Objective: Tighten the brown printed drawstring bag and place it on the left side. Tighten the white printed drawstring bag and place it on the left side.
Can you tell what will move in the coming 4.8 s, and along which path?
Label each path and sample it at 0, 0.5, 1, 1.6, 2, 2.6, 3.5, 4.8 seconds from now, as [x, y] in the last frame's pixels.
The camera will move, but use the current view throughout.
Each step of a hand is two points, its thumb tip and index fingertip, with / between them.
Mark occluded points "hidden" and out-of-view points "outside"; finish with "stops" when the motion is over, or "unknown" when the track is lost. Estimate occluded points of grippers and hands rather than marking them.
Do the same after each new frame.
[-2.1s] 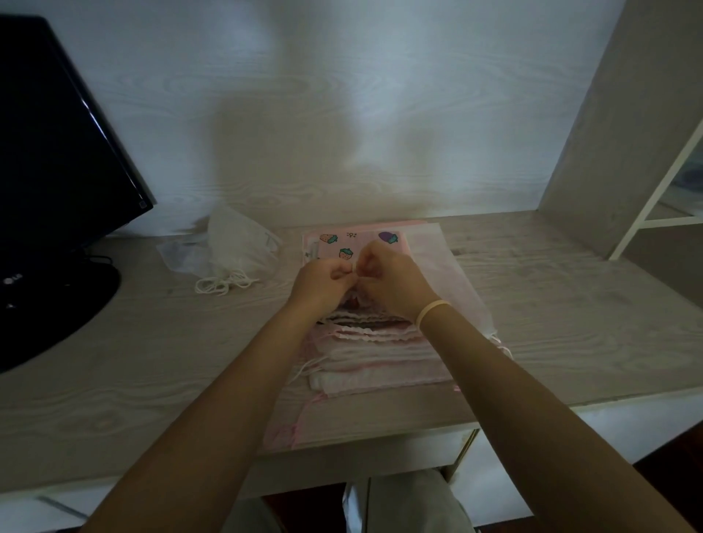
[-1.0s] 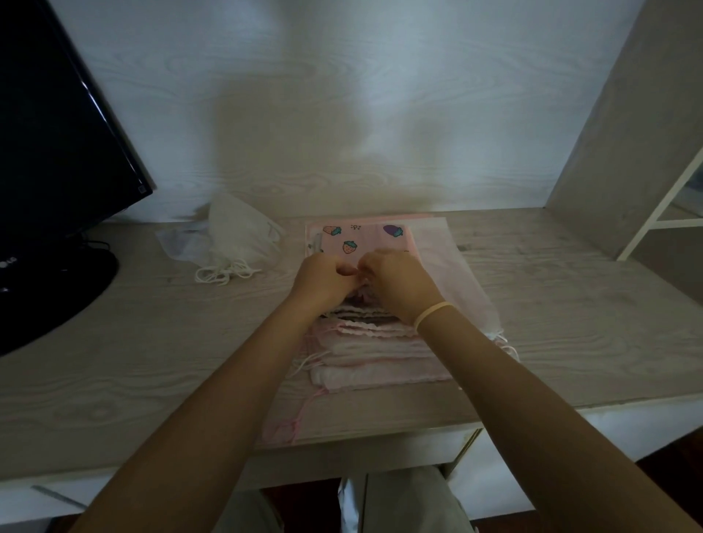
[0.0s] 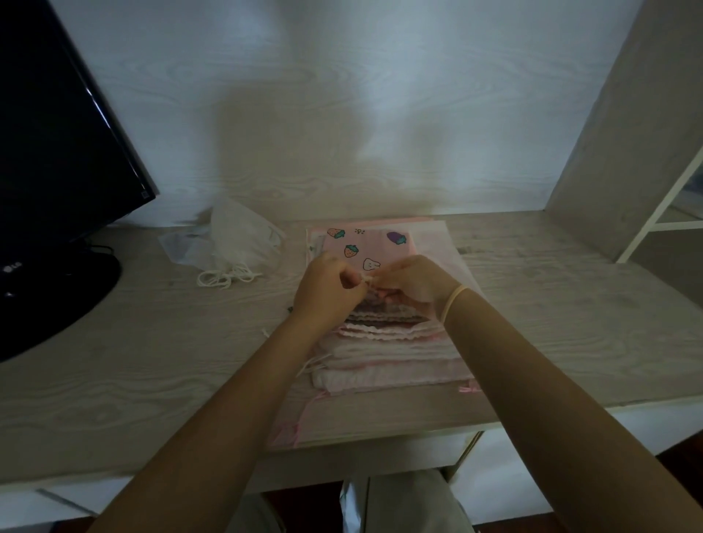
pink cartoon-print drawstring bag: [367, 254] [364, 258] [370, 260] [214, 204] [194, 258] stops
white doodle-print drawstring bag: hidden hidden hidden [345, 285] [345, 285] [360, 261] [362, 262] [364, 266]
left hand: [367, 283]/[358, 288] [347, 302]/[338, 302] [387, 295]/[375, 289] [229, 239]/[233, 246] [316, 259]/[308, 274] [333, 296]/[328, 306] [299, 283]/[307, 276] [310, 261]/[321, 265]
right hand: [372, 285]/[366, 285] [377, 272]/[375, 276] [393, 268]/[393, 271] [254, 202]/[247, 179] [332, 266]/[332, 274] [366, 296]/[357, 294] [423, 270]/[409, 263] [425, 246]/[419, 261]

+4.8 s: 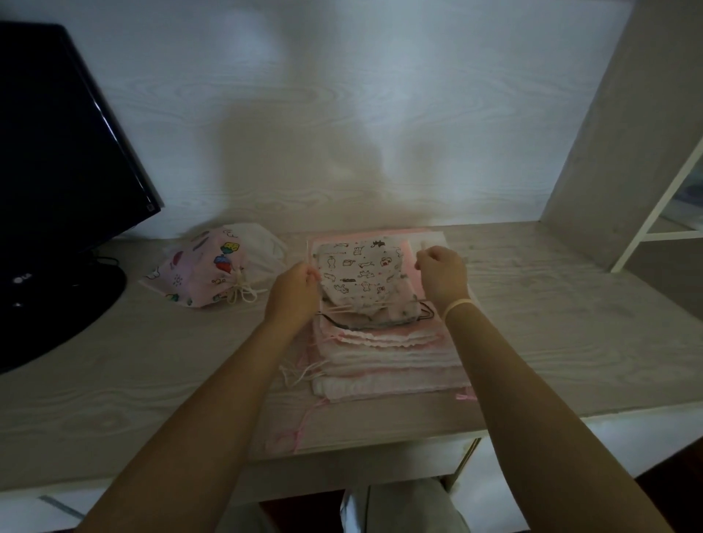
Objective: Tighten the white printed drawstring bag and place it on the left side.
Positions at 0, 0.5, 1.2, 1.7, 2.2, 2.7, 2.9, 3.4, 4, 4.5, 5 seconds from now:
left hand: [310, 273]/[320, 276] [346, 233]/[354, 230] [355, 276]/[365, 287] [359, 282]/[366, 288] [371, 283]/[375, 299] [363, 283]/[361, 305] [362, 283]/[362, 302] [367, 294]/[366, 291] [358, 288]/[360, 282] [358, 274]/[359, 277] [352, 281]/[354, 289]
right hand: [422, 256]/[416, 272] [349, 281]/[348, 276] [370, 240]/[370, 251] [376, 302]/[386, 306] [353, 255]/[340, 259] [362, 292]/[360, 285] [363, 289]/[375, 297] [358, 301]/[382, 319] [364, 295]/[354, 288] [367, 280]/[366, 289] [393, 256]/[397, 262]

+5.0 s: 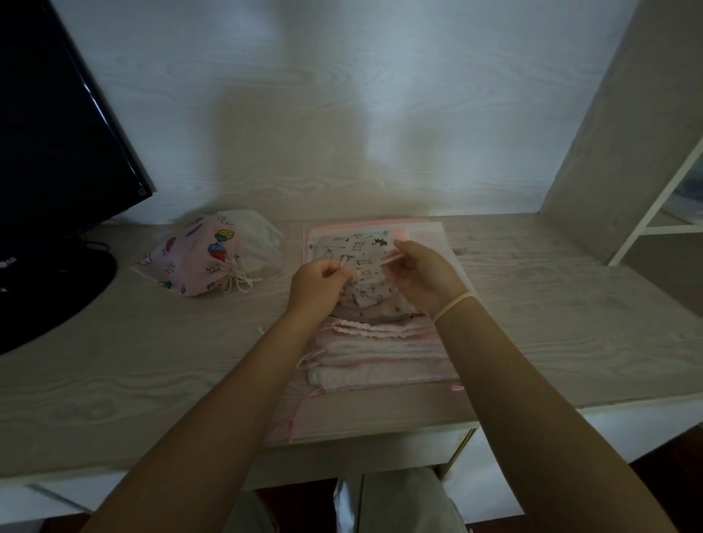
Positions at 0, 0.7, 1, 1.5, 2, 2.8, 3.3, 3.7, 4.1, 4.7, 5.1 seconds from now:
white doodle-print drawstring bag: [362, 270] [356, 267] [355, 266] [356, 265] [355, 255] [352, 254] [353, 261] [358, 266] [354, 259] stops
left hand: [350, 270]/[351, 278] [335, 269]/[333, 280] [321, 273]/[326, 247] [344, 276]/[345, 279] [362, 267]/[369, 267] [363, 269]/[366, 282] [358, 272]/[361, 285] [351, 273]/[355, 270] [358, 274]/[349, 271] [359, 276]/[355, 277] [353, 276]/[348, 268]
right hand: [392, 244]/[396, 251] [363, 282]/[382, 281] [358, 296]/[364, 285] [362, 284]/[363, 275] [366, 288]/[360, 287] [368, 276]/[360, 270] [366, 278]/[364, 277] [367, 281]/[368, 279] [361, 280]/[364, 272] [368, 271]/[362, 274] [358, 281]/[358, 284]

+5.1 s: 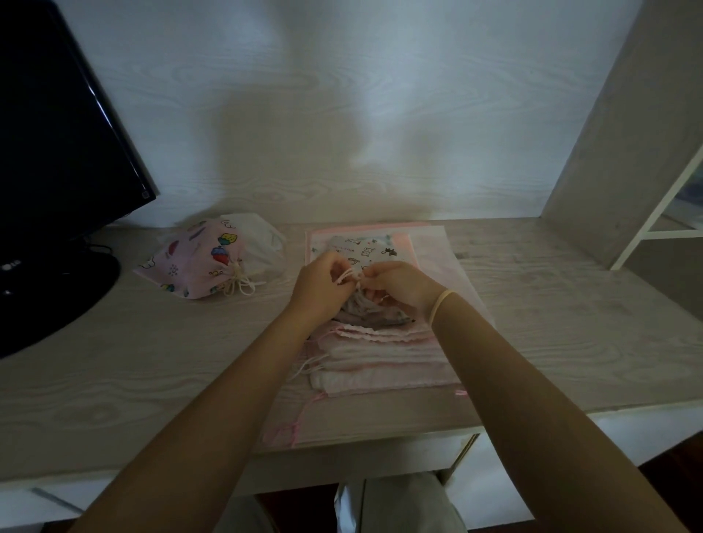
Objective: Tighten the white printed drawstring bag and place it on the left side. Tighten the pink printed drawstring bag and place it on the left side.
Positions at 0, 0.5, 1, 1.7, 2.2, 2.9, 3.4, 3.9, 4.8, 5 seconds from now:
white doodle-print drawstring bag: [360, 264] [360, 261] [360, 269] [355, 272] [362, 271] [251, 239] [258, 239] stops
cactus-print bag with dark drawstring: hidden hidden hidden hidden [352, 295] [352, 295] [349, 265] [360, 271] [373, 275] [371, 275]
left hand: [356, 279]/[350, 271] [360, 283]/[356, 278] [347, 296]/[339, 305] [345, 305]/[330, 288] [348, 260]/[345, 268] [237, 248]/[245, 253] [341, 315]/[337, 310] [326, 305]/[310, 316] [349, 291]/[354, 305] [346, 295]/[352, 307]
right hand: [360, 285]/[360, 287] [361, 284]/[361, 289] [372, 277]/[371, 279] [362, 271]/[360, 277] [385, 257]/[380, 265] [272, 231]/[268, 223] [345, 305]/[345, 305] [343, 298]/[364, 309] [418, 286]/[412, 289] [405, 307]/[401, 308]

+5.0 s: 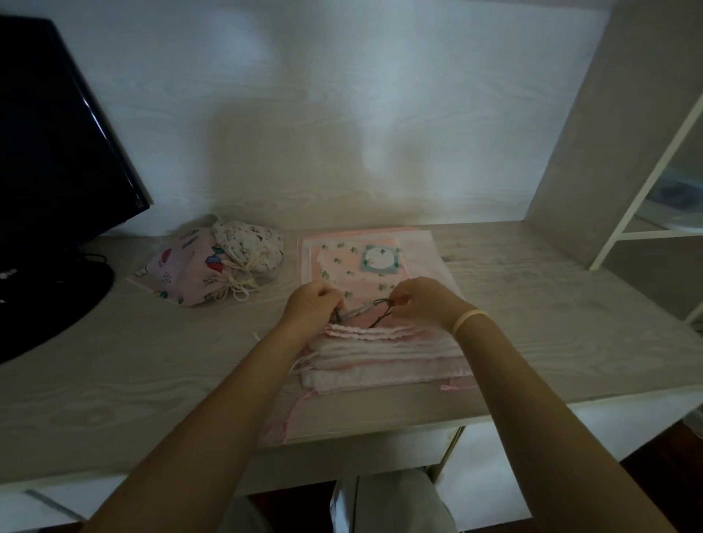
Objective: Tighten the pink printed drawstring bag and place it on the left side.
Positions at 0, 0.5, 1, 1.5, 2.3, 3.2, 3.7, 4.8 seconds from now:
cactus-print bag with dark drawstring: [360, 278] [358, 276] [360, 269] [361, 268] [363, 279] [361, 278] [353, 292] [363, 281]
left hand: [337, 297]/[343, 309] [317, 291]/[321, 295] [271, 292]/[265, 292] [272, 292]/[273, 288] [285, 273]/[290, 284] [317, 276]/[307, 290] [358, 247]/[365, 261] [356, 298]/[349, 300]
right hand: [393, 308]/[390, 309] [414, 248]/[416, 270] [450, 267]/[450, 269] [454, 268]/[455, 268] [439, 257]/[440, 274] [403, 271]/[413, 279] [345, 272]/[359, 281] [370, 317]/[404, 317]

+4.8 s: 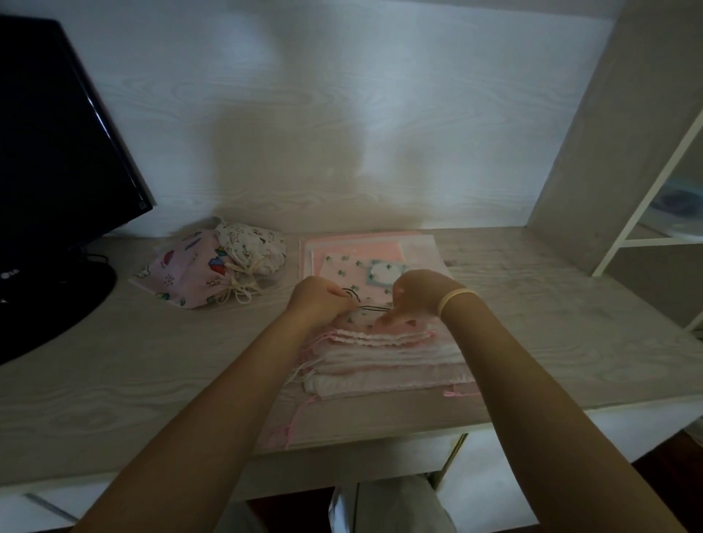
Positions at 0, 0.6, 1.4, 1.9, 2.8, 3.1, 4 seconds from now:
cactus-print bag with dark drawstring: [366, 286] [363, 291] [366, 289] [362, 294] [357, 286] [356, 286] [352, 289]
left hand: [358, 302]/[351, 304] [351, 268]/[355, 264] [362, 288]/[366, 300] [355, 287]/[361, 296] [358, 287]/[360, 293] [353, 294]/[355, 289] [341, 292]/[348, 287]
right hand: [373, 322]/[406, 322] [366, 281]/[379, 298] [338, 240]/[340, 227] [359, 296]/[353, 274] [355, 293]/[380, 305] [350, 306]/[363, 312] [343, 290]/[351, 283]

